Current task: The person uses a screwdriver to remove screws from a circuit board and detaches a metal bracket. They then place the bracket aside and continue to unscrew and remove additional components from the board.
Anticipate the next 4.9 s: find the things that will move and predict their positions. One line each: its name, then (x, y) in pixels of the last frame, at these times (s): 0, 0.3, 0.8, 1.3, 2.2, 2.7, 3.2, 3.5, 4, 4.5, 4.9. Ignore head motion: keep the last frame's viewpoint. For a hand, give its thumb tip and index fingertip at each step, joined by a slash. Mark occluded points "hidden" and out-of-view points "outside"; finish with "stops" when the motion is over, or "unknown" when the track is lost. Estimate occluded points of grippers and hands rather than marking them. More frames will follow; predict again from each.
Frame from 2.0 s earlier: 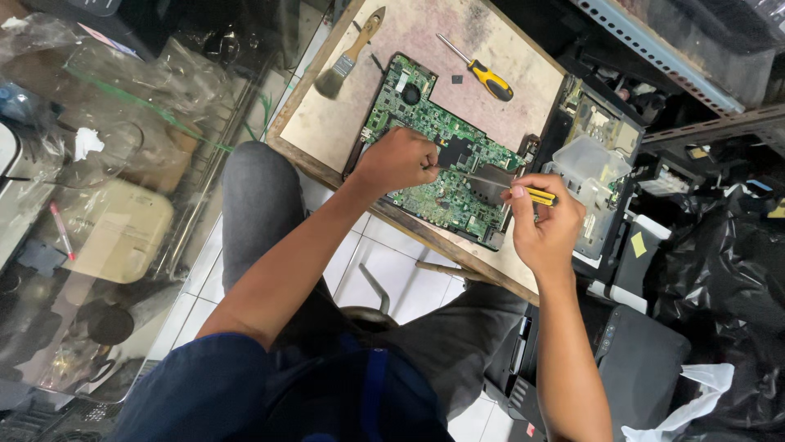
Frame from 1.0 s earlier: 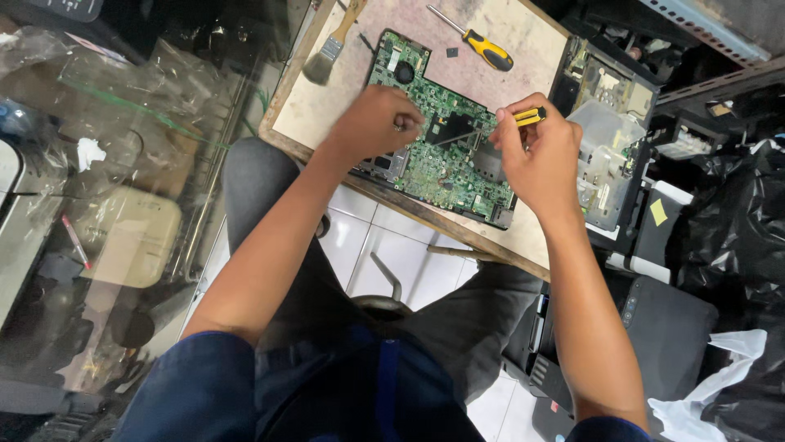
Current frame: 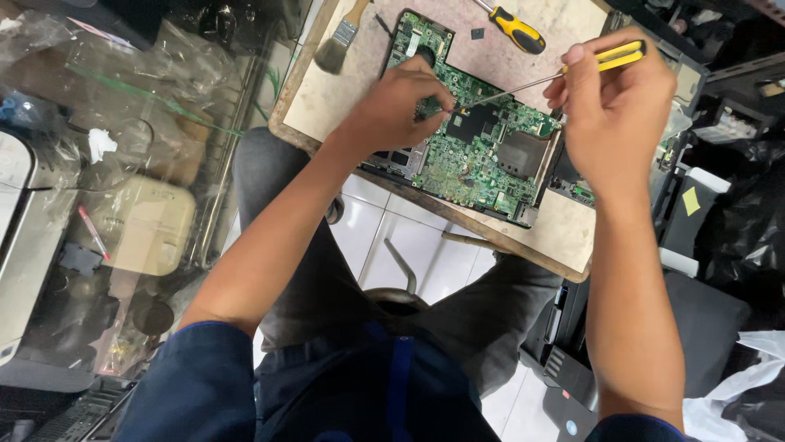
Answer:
long screwdriver with yellow and black striped handle: (564, 74) (619, 92) (744, 247) (643, 220) (590, 124) (574, 86) (539, 112) (540, 118) (534, 128) (527, 125) (516, 121)
left hand: (445, 115)/(451, 111) (462, 118)/(466, 114) (558, 179)/(586, 129) (528, 156)/(570, 127) (449, 112)/(458, 79) (449, 115)/(458, 87) (436, 113)/(458, 89) (437, 130)/(465, 111) (433, 137)/(455, 124) (436, 137)/(456, 121) (436, 140)/(454, 129)
right hand: (577, 46)/(574, 64) (660, 58)/(650, 81) outside (696, 232)/(694, 238) (636, 123)/(623, 125) (597, 68)/(589, 77) (557, 98)/(553, 107) (569, 99)/(568, 114) (544, 115)/(544, 125) (533, 112)/(532, 121) (522, 107)/(520, 119)

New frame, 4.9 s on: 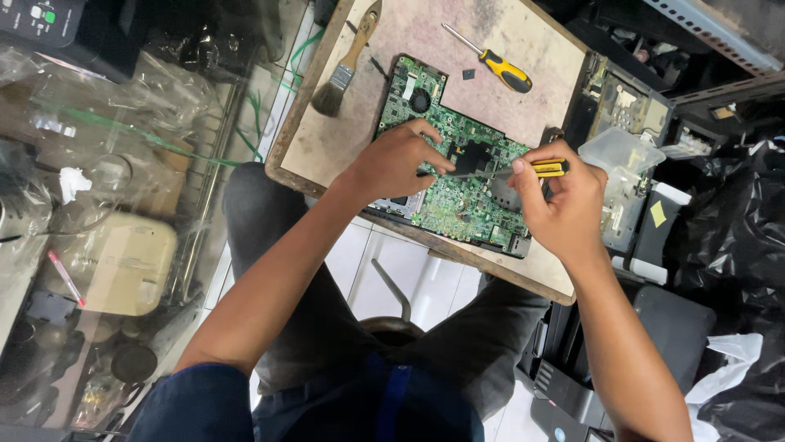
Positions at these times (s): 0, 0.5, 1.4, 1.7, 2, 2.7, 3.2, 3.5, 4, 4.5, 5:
long screwdriver with yellow and black striped handle: (515, 171) (531, 171) (526, 177) (525, 180) (523, 180) (535, 181) (609, 220) (627, 234) (650, 251) (642, 258) (611, 231)
left hand: (431, 178)/(448, 168) (436, 184)/(455, 154) (433, 170)/(458, 152) (433, 170)/(458, 153) (432, 172)/(458, 155) (438, 169)/(464, 158) (477, 173)/(512, 168) (499, 184)/(537, 180) (520, 191)/(556, 189) (510, 197)/(552, 193) (506, 189)/(537, 184)
right hand: (520, 157)/(519, 169) (550, 159)/(547, 169) (542, 169)/(538, 177) (539, 170)/(535, 180) (533, 171)/(530, 181) (546, 173)/(542, 182) (646, 220)/(643, 229) (656, 236)/(645, 242) (681, 251)/(665, 255) (651, 256)/(644, 263) (631, 227)/(624, 244)

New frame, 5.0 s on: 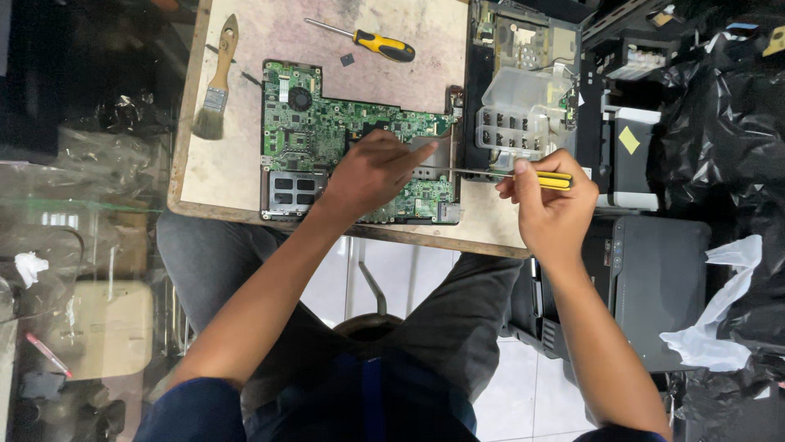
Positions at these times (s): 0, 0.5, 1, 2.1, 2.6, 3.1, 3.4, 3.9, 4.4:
long screwdriver with yellow and black striped handle: (505, 174) (501, 182) (515, 155) (510, 99) (503, 97) (493, 97) (480, 92) (497, 74) (490, 65)
left hand: (411, 161)/(434, 147) (415, 163)/(435, 146) (417, 140)/(434, 105) (428, 129)/(433, 112) (426, 127)/(432, 119) (426, 128)/(431, 120) (426, 130)/(433, 113) (472, 96)/(471, 98) (478, 91)/(469, 96)
right hand: (522, 164)/(522, 183) (517, 176)/(516, 184) (538, 150)/(534, 152) (524, 87)/(530, 96) (516, 86)/(521, 94) (505, 85)/(508, 94) (484, 79)/(493, 86) (480, 75)/(505, 53) (492, 77)/(482, 50)

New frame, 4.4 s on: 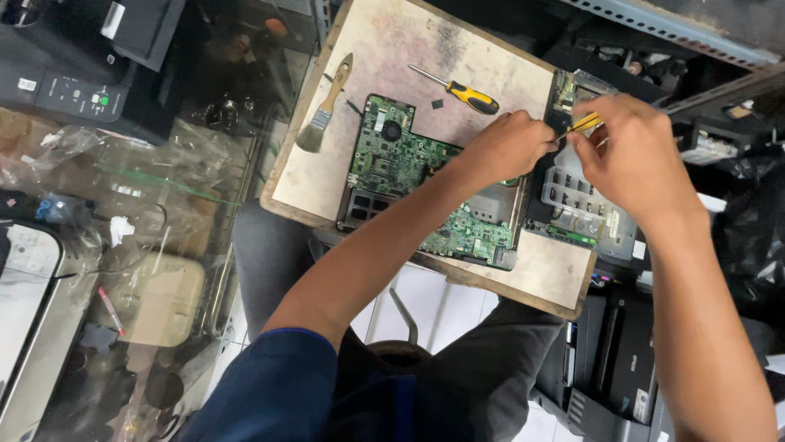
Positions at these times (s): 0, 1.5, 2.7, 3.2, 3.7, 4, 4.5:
long screwdriver with yellow and black striped handle: (577, 126) (577, 121) (571, 123) (572, 133) (784, 221) (713, 242) (682, 257)
clear plastic screw organizer box: (574, 187) (574, 187) (574, 187) (574, 187) (596, 190) (595, 179) (632, 209)
left hand: (554, 146)/(544, 149) (549, 145)/(544, 153) (543, 146)/(536, 155) (545, 167)/(537, 161) (582, 160)/(569, 151) (582, 156)/(572, 156) (605, 170)/(600, 164)
right hand: (576, 137)/(572, 113) (567, 111)/(592, 130) (569, 117)/(583, 123) (565, 137)/(572, 140) outside (725, 209)/(719, 226) (676, 240)/(664, 226)

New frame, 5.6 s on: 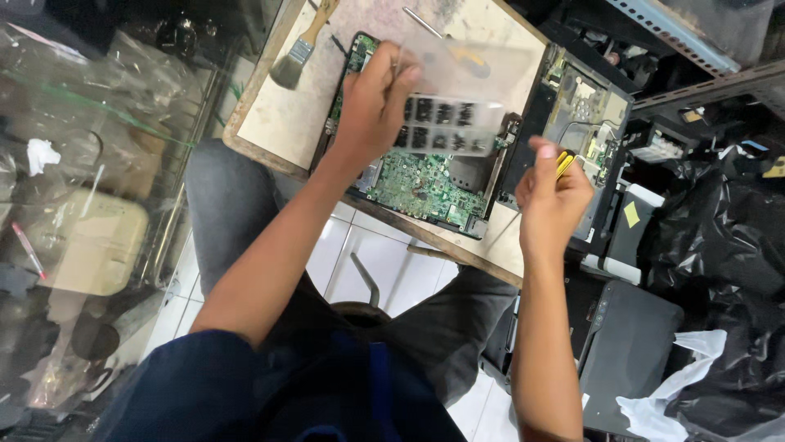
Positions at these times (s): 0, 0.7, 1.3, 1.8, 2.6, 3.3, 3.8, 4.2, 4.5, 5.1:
long screwdriver with yellow and black striped handle: (540, 187) (509, 172) (485, 177) (474, 173) (475, 169) (539, 125) (529, 83) (534, 76) (540, 76) (537, 64)
clear plastic screw organizer box: (451, 110) (418, 114) (422, 116) (424, 115) (424, 112) (418, 57) (422, 42) (431, 29) (422, 28) (430, 31)
left hand: (414, 67)/(413, 82) (397, 79)/(393, 86) (396, 81)/(394, 86) (398, 80)/(398, 89) (398, 82)/(398, 91) (392, 12)/(391, 20) outside outside outside (435, 40)/(442, 15)
right hand: (547, 147)/(528, 146) (530, 180)/(527, 174) (493, 184)/(495, 175) (486, 179)/(486, 172) (486, 174)/(485, 168) (586, 143)/(568, 133) (576, 93)/(561, 86) (577, 86)/(561, 78) (581, 85)/(565, 77) (582, 77)/(566, 70)

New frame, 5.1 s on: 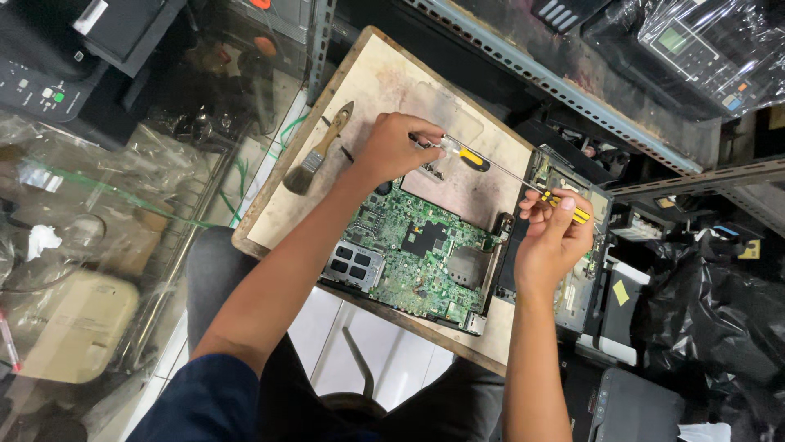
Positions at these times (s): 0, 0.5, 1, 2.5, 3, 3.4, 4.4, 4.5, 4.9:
long screwdriver with yellow and black striped handle: (530, 185) (528, 186) (539, 196) (542, 345) stops
left hand: (436, 155)/(443, 135) (442, 147)/(444, 137) (441, 155)/(444, 129) (448, 300)/(471, 281) (452, 298)/(473, 280) (449, 299)/(472, 284) stops
right hand: (571, 201)/(556, 192) (568, 201)/(555, 192) (585, 215)/(570, 210) (578, 356)/(562, 349) (577, 350)/(561, 344) stops

